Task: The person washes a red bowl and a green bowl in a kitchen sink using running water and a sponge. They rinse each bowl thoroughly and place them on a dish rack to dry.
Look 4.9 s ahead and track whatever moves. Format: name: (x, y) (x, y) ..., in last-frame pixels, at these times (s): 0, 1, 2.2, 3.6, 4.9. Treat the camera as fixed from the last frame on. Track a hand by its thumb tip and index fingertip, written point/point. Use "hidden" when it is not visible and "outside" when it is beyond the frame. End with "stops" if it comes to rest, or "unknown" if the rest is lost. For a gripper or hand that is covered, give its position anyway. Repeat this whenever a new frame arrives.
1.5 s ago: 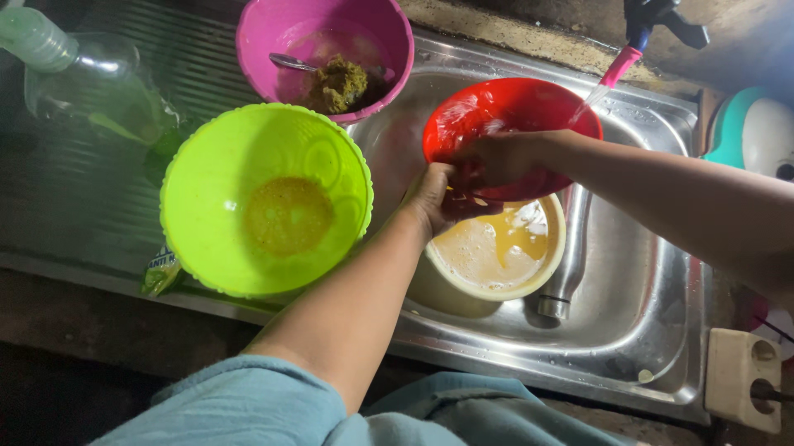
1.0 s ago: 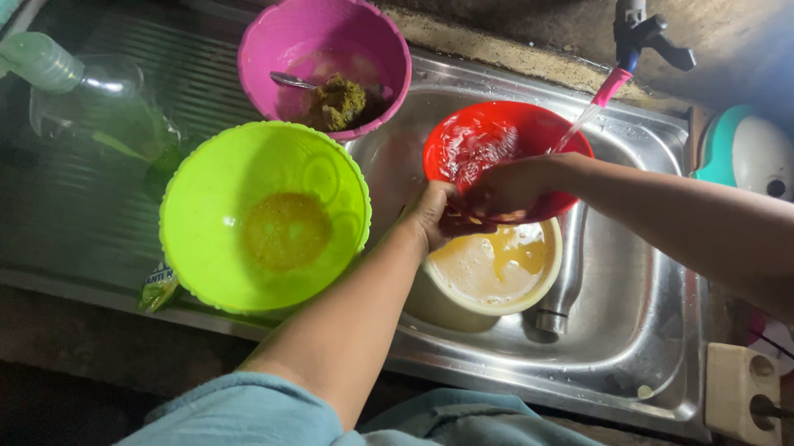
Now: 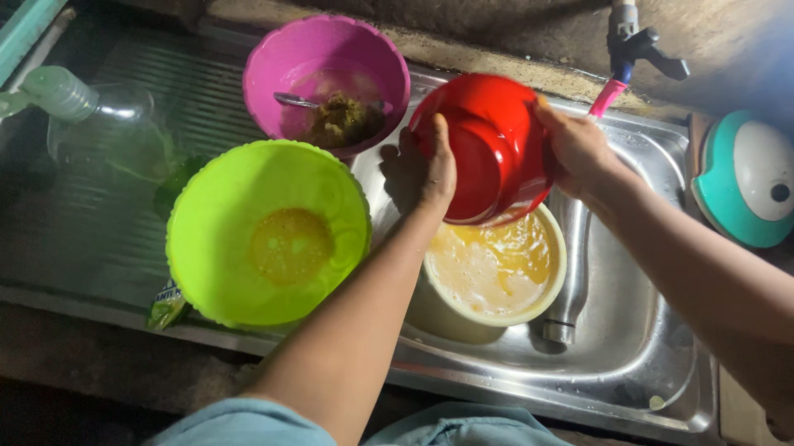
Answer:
red plastic bowl: (484, 149) (540, 194) (571, 180) (539, 158) (629, 299)
left hand: (440, 124)/(401, 133) (495, 117)/(472, 148) (508, 144)/(512, 146) (523, 143)/(506, 88) outside
right hand: (545, 105)/(526, 121) (592, 182)/(569, 174) (681, 151)/(659, 172) (630, 129)/(621, 149) (689, 242)/(644, 226)

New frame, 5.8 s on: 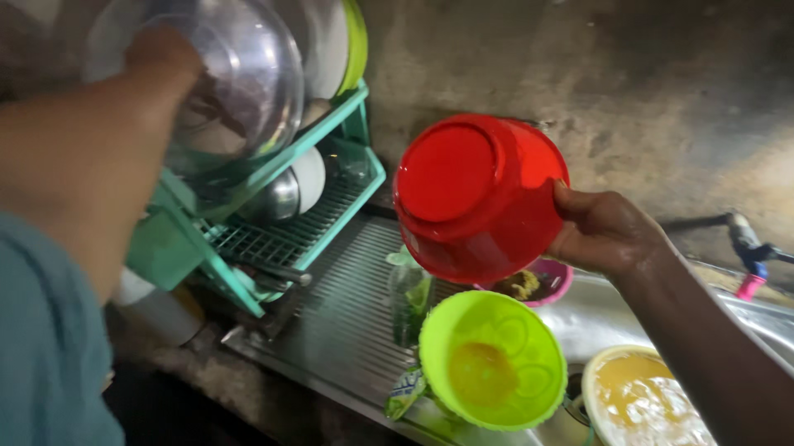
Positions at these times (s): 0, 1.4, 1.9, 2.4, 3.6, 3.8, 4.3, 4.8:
red plastic bowl: (481, 198) (285, 113) (285, 105) (321, 86) (236, 145) (234, 152) hidden hidden
large domed metal pot lid: (198, 74) (151, 66) (147, 66) (164, 52) (112, 38) (113, 40) (53, 81) outside
left hand: (199, 74)/(166, 48) (191, 117)/(175, 86) (179, 100)/(164, 86) (132, 5)/outside (34, 2)/(39, 2) (42, 4)/(46, 3) (29, 6)/(35, 10) outside
right hand: (559, 182)/(525, 183) (320, 110)/(305, 98) (322, 105)/(307, 95) (363, 92)/(346, 82) (233, 94)/(214, 96) (253, 80)/(238, 85) outside outside

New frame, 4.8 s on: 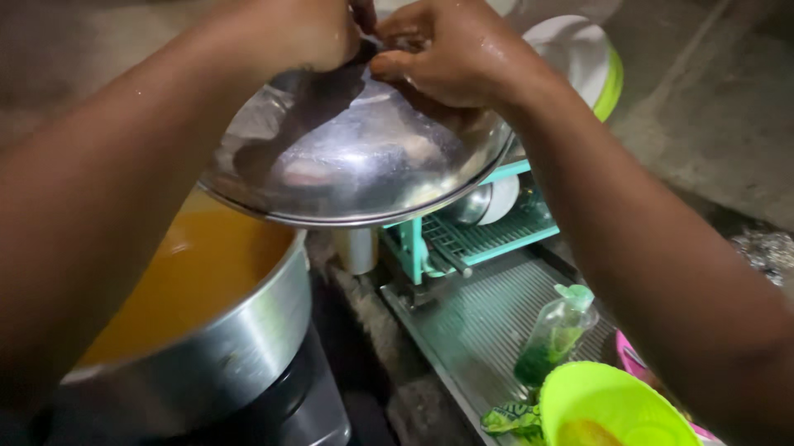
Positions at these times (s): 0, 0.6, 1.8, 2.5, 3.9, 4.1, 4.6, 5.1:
large domed metal pot lid: (357, 130) (208, 194) (161, 229) (165, 235) hidden hidden hidden hidden
left hand: (356, 40)/(369, 18) (181, 97)/(206, 87) (140, 167)/(164, 153) (154, 175)/(165, 159) outside outside outside outside
right hand: (378, 66)/(385, 27) (213, 127)/(212, 97) (163, 177)/(165, 166) (165, 183)/(167, 179) outside outside outside outside

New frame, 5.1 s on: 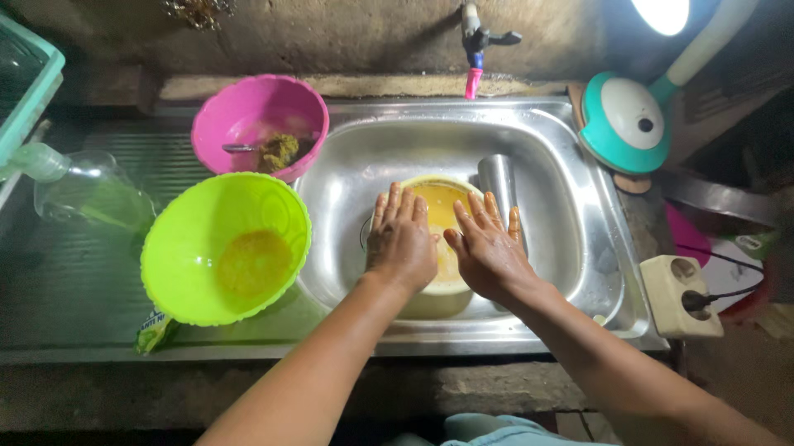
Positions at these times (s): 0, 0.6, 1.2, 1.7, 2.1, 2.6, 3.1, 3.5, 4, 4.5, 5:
lime green plastic bowl: (226, 249) (226, 249) (297, 288) (420, 272) (440, 286) (436, 225) (403, 197) (443, 195) (445, 190) (444, 184) (438, 181)
black tap handle: (499, 38) (499, 38) (499, 38) (499, 38) (499, 38) (499, 38) (499, 38) (488, 38) (462, 44) hidden hidden
left hand: (435, 233)/(417, 195) (323, 245)/(295, 200) (369, 325)/(371, 308) (420, 317)/(436, 298) (439, 294)/(448, 275) (432, 293)/(449, 282) (368, 185)/(375, 179) (375, 175)/(399, 172) (381, 182)/(402, 173) (379, 182)/(400, 172) (379, 193)/(395, 193)
right hand: (449, 234)/(459, 202) (424, 246)/(434, 219) (433, 248)/(442, 227) (488, 221)/(475, 236) (489, 226)/(487, 251) (501, 201)/(496, 174) (464, 120)/(471, 103) (490, 58)/(498, 36) (476, 48)/(482, 47) unknown

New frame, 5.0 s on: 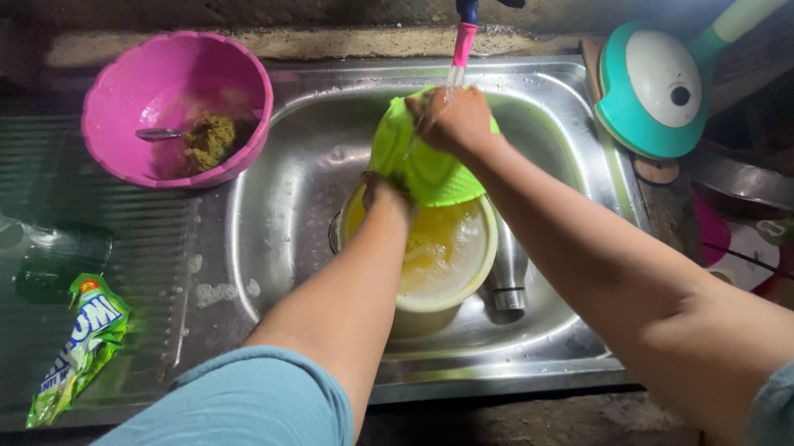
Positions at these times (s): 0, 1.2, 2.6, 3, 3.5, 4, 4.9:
lime green plastic bowl: (432, 149) (473, 158) (484, 151) (465, 167) (403, 148) (457, 155) (493, 156)
left hand: (364, 168)/(382, 165) (450, 143)/(409, 147) (410, 158)/(433, 157) (380, 135)/(400, 143) (321, 155)/(351, 139) (349, 146)/(381, 161) (445, 157)/(448, 144)
right hand: (415, 101)/(432, 108) (488, 149)/(539, 120) (560, 150)/(538, 147) (541, 128)/(528, 136) (477, 96)/(456, 117) (491, 87)/(491, 107) (572, 202)/(561, 157)

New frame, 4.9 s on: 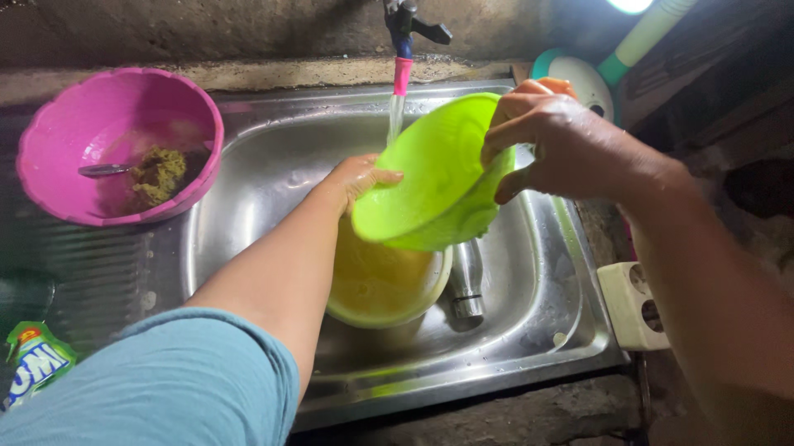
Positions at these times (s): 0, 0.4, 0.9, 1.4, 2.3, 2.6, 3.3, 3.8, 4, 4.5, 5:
lime green plastic bowl: (437, 173) (441, 138) (389, 158) (386, 169) (404, 179) (403, 178) (404, 178) (393, 170) (393, 172) (376, 167) (361, 177)
left hand: (398, 180)/(400, 169) (394, 189)/(422, 171) (374, 184)/(376, 165) (375, 197)/(378, 175) (387, 218)/(394, 194) (388, 217)/(395, 194) (387, 217)/(393, 195) (375, 218)/(381, 195) (376, 221)/(381, 199) (338, 191)/(372, 186) (396, 176)/(363, 134)
right hand: (499, 201)/(485, 163) (454, 205)/(446, 184) (398, 178)/(386, 157) (383, 176)/(376, 162) (366, 168)/(365, 166) (362, 158)/(370, 163) (367, 157)/(373, 165) (387, 204)/(391, 198) (383, 196)/(384, 183) (391, 207)/(390, 208) (427, 155)/(407, 149)

